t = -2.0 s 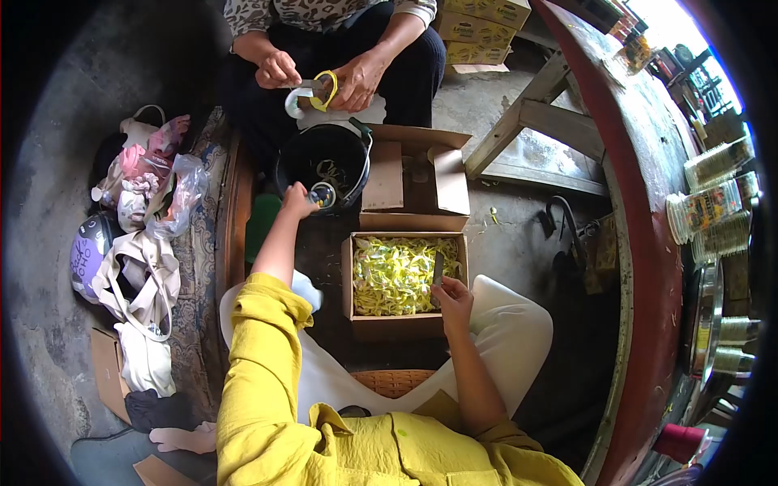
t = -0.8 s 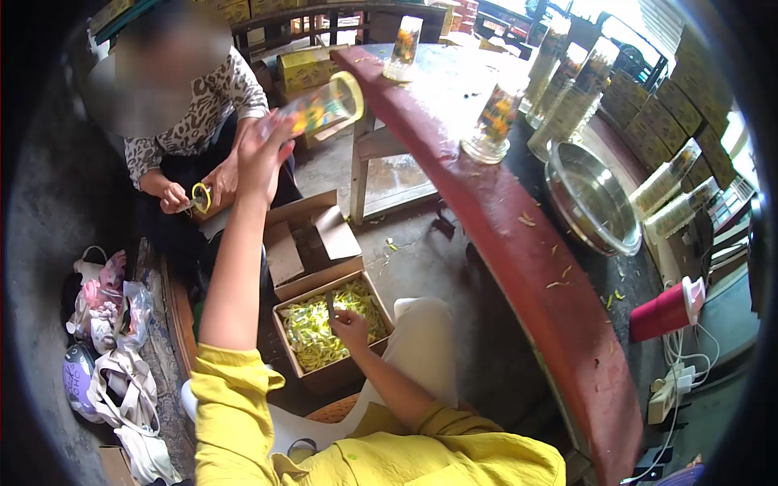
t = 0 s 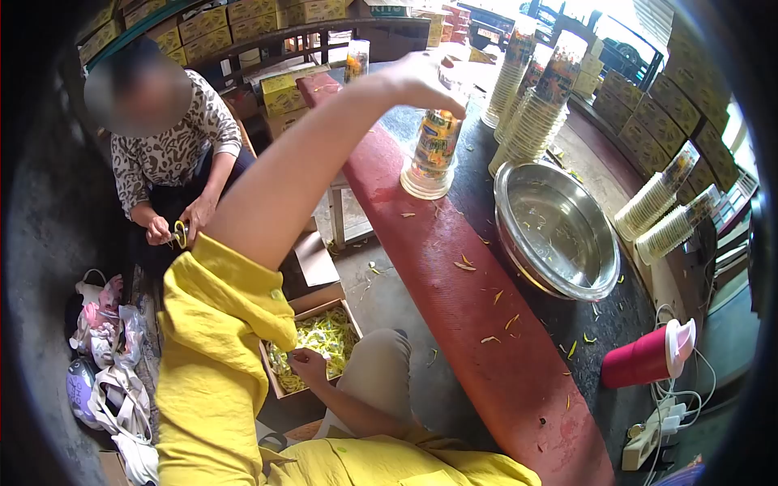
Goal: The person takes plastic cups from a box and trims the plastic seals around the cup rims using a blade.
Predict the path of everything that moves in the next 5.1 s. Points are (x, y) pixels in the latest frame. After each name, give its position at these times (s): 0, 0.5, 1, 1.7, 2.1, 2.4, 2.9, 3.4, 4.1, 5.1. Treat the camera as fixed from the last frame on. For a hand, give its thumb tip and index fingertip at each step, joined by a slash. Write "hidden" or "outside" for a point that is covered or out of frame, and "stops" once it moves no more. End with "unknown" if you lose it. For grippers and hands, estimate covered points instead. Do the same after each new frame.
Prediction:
clear printed plastic cup with trimmed rim: (442, 119) (441, 134) stops
small metal blade: hidden hidden (286, 347) hidden hidden hidden (294, 360) (289, 348) (205, 345) (203, 350)
plastic cup with yellow lemon seal: hidden hidden hidden hidden (313, 262) (313, 262) (250, 260) (202, 350) (196, 351) (195, 350)
left hand: (459, 114)/(448, 64) (450, 176)/(424, 141) (238, 190)/(227, 178) (318, 260)/(321, 261) (328, 272)/(317, 260) (317, 273)/(311, 264) (248, 277)/(265, 271) (223, 354)/(224, 338) (226, 350)/(202, 330) (224, 352)/(203, 332)
right hand: (287, 358)/(291, 354) (290, 355)/(292, 349) (285, 358)/(290, 353) (294, 373)/(299, 372) (290, 371)/(294, 370) (291, 367)/(294, 365) (295, 370)/(300, 367) (291, 358)/(295, 355) (219, 356)/(204, 342) (217, 360)/(205, 350)

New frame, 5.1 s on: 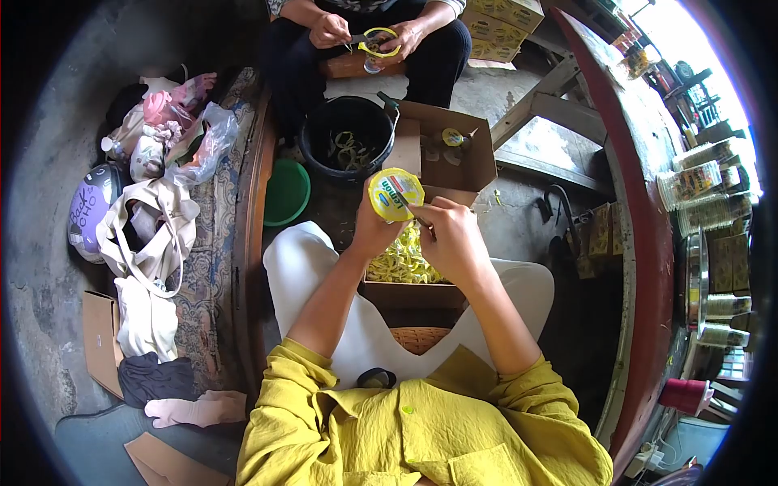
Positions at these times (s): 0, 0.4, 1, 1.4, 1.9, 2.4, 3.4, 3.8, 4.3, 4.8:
small metal blade: (407, 205) (425, 206) (421, 213) (420, 215) (418, 210) (416, 207) (447, 230) (452, 226) (442, 225) (440, 228)
plastic cup with yellow lemon seal: (394, 199) (397, 202) (409, 217) (410, 217) (411, 216) (408, 214) (374, 177) (343, 160) (339, 149) (339, 153)
left hand: (413, 217)/(396, 179) (415, 222)/(402, 180) (421, 239)/(416, 192) (420, 240)/(415, 193) (422, 238)/(417, 192) (422, 237)/(415, 191) (387, 192)/(369, 161) (356, 158)/(336, 147) (349, 160)/(326, 151) (345, 174)/(323, 151)
right hand: (429, 227)/(413, 206) (456, 233)/(435, 213) (448, 219)/(425, 212) (450, 218)/(422, 213) (449, 215)/(424, 212) (451, 214)/(426, 211) (455, 248)/(456, 229) (458, 241)/(460, 224) (451, 240)/(450, 223) (448, 242)/(447, 225)

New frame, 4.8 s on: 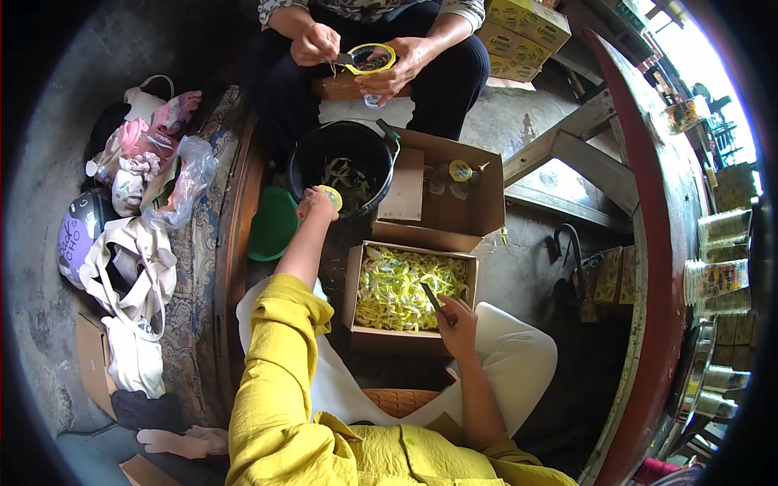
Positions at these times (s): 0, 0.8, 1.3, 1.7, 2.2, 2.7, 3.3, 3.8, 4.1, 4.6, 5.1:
small metal blade: (432, 298) (431, 302) (431, 302) (428, 302) (429, 305) (426, 307) (445, 298) (473, 314) (472, 343) (459, 336) (455, 346)
plastic cup with yellow lemon seal: (325, 200) (327, 198) (332, 198) (327, 195) (331, 198) (325, 181) (333, 199) (408, 318) (414, 326) (420, 327) (424, 336)
left hand: (333, 219)/(311, 190) (321, 200)/(324, 189) (326, 205)/(324, 187) (321, 211)/(319, 189) (331, 217)/(319, 188) (323, 196)/(318, 179) (339, 198)/(334, 187) (401, 343)/(399, 307) (425, 359)/(408, 313) (426, 359)/(412, 322) (414, 363)/(408, 328)
right hand: (439, 314)/(440, 296) (439, 318)/(438, 301) (438, 320)/(438, 303) (437, 320)/(437, 303) (434, 320)/(436, 304) (434, 325)/(434, 308) (441, 314)/(449, 297) (467, 337)/(474, 327) (490, 355)/(494, 354) (498, 354)/(491, 345) (491, 361)/(488, 351)

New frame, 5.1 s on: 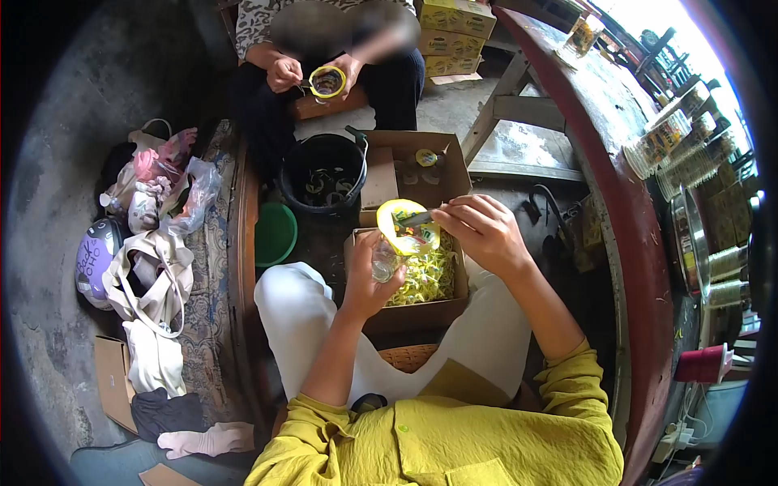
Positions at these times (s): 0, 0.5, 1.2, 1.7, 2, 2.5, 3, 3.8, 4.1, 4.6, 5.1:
small metal blade: (416, 219) (416, 220) (463, 196) (709, 237) (686, 243) (702, 244) (705, 244) (409, 196) (392, 221) stops
plastic cup with yellow lemon seal: (400, 238) (401, 240) (382, 231) (381, 229) (384, 231) (393, 236) (400, 241) (387, 238) (383, 244) stops
left hand: (399, 267)/(385, 232) (402, 266)/(383, 231) (390, 259)/(372, 232) (399, 252)/(381, 225) (396, 255)/(381, 227) (403, 261)/(391, 232) (408, 266)/(395, 236) (390, 262)/(379, 233) (380, 270)/(375, 233) (393, 270)/(376, 233) (394, 269)/(377, 229)
right hand: (451, 230)/(441, 214) (441, 226)/(427, 199) (503, 208)/(498, 181) (709, 263)/(715, 241) (687, 264)/(688, 244) (710, 263)/(709, 236) (714, 251)/(711, 235) (446, 199)/(437, 192) (427, 224)/(419, 211) (424, 229)/(407, 215) (422, 222)/(396, 193)

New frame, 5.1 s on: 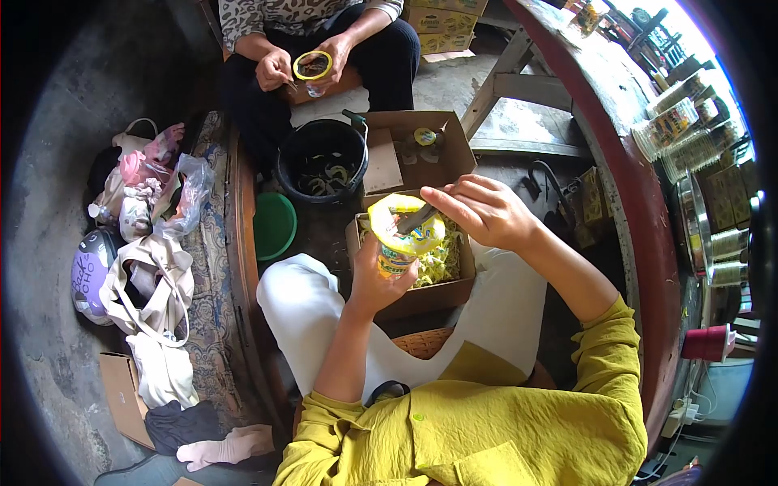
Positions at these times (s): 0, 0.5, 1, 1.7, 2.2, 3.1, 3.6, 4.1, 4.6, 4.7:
small metal blade: (416, 219) (417, 219) (421, 219) (427, 220) (427, 226) (429, 238) (429, 219) (447, 226) (419, 188) (422, 183)
plastic cup with yellow lemon seal: (402, 237) (401, 236) (402, 237) (405, 239) (413, 239) (424, 258) (416, 239) (429, 251) (401, 211) (397, 206)
left hand: (414, 260)/(395, 219) (417, 264)/(397, 218) (416, 268)/(401, 224) (416, 272)/(400, 224) (425, 277)/(409, 226) (427, 315)/(442, 275) (426, 274)/(411, 233) (437, 296)/(436, 244) (409, 252)/(400, 202) (401, 246)/(390, 203)
right hand: (446, 211)/(423, 183) (448, 211)/(431, 177) (457, 220)/(451, 207) (460, 215)/(455, 207) (462, 226)/(444, 201) (454, 225)/(437, 186) (468, 202)/(444, 179) (457, 222)/(440, 188) (441, 185)/(418, 155) (443, 183)/(419, 153)

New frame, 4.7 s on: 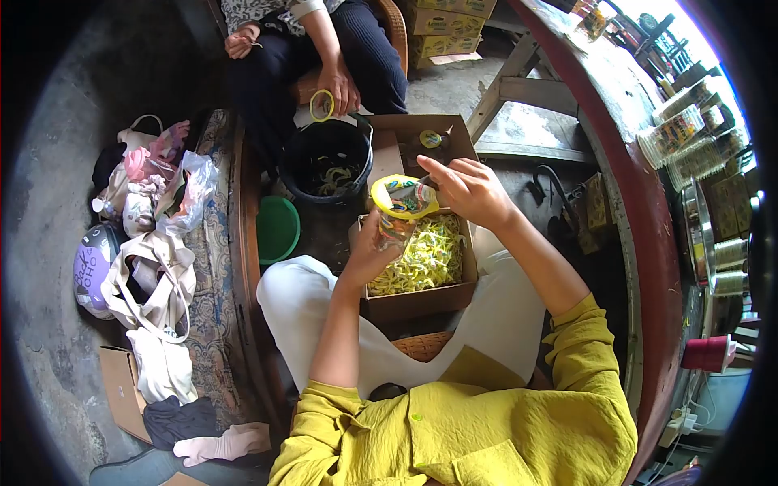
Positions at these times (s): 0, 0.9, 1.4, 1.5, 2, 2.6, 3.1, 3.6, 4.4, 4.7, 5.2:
small metal blade: (424, 186) (420, 236) (431, 212) (432, 211) (428, 230) (444, 177) hidden hidden hidden hidden hidden
plastic cup with yellow lemon seal: (400, 209) (420, 257) (416, 224) (416, 225) (428, 254) (379, 238) (366, 215) (372, 211) (373, 248) (384, 244) (388, 245)
cut piece of lemon seal film: hidden (426, 245) (422, 218) (422, 218) (443, 236) (449, 189) hidden hidden hidden hidden hidden
left hand: (403, 249)/(393, 205) (418, 301)/(441, 277) (417, 261)/(413, 217) (425, 261)/(416, 221) (437, 297)/(439, 268) (385, 266)/(372, 234) (381, 234)/(367, 217) (383, 227)/(369, 211) (376, 264)/(362, 243) (387, 256)/(373, 238) (391, 257)/(377, 239)
right hand: (446, 187)/(422, 157) (440, 220)/(422, 193) (453, 200)/(434, 176) (453, 202)/(434, 179) (450, 225)/(436, 201) (464, 189)/(463, 182) (456, 229)/(452, 227) (455, 239)/(436, 219) (405, 348)/(403, 348) (403, 363)/(403, 364) (407, 350)/(407, 355)

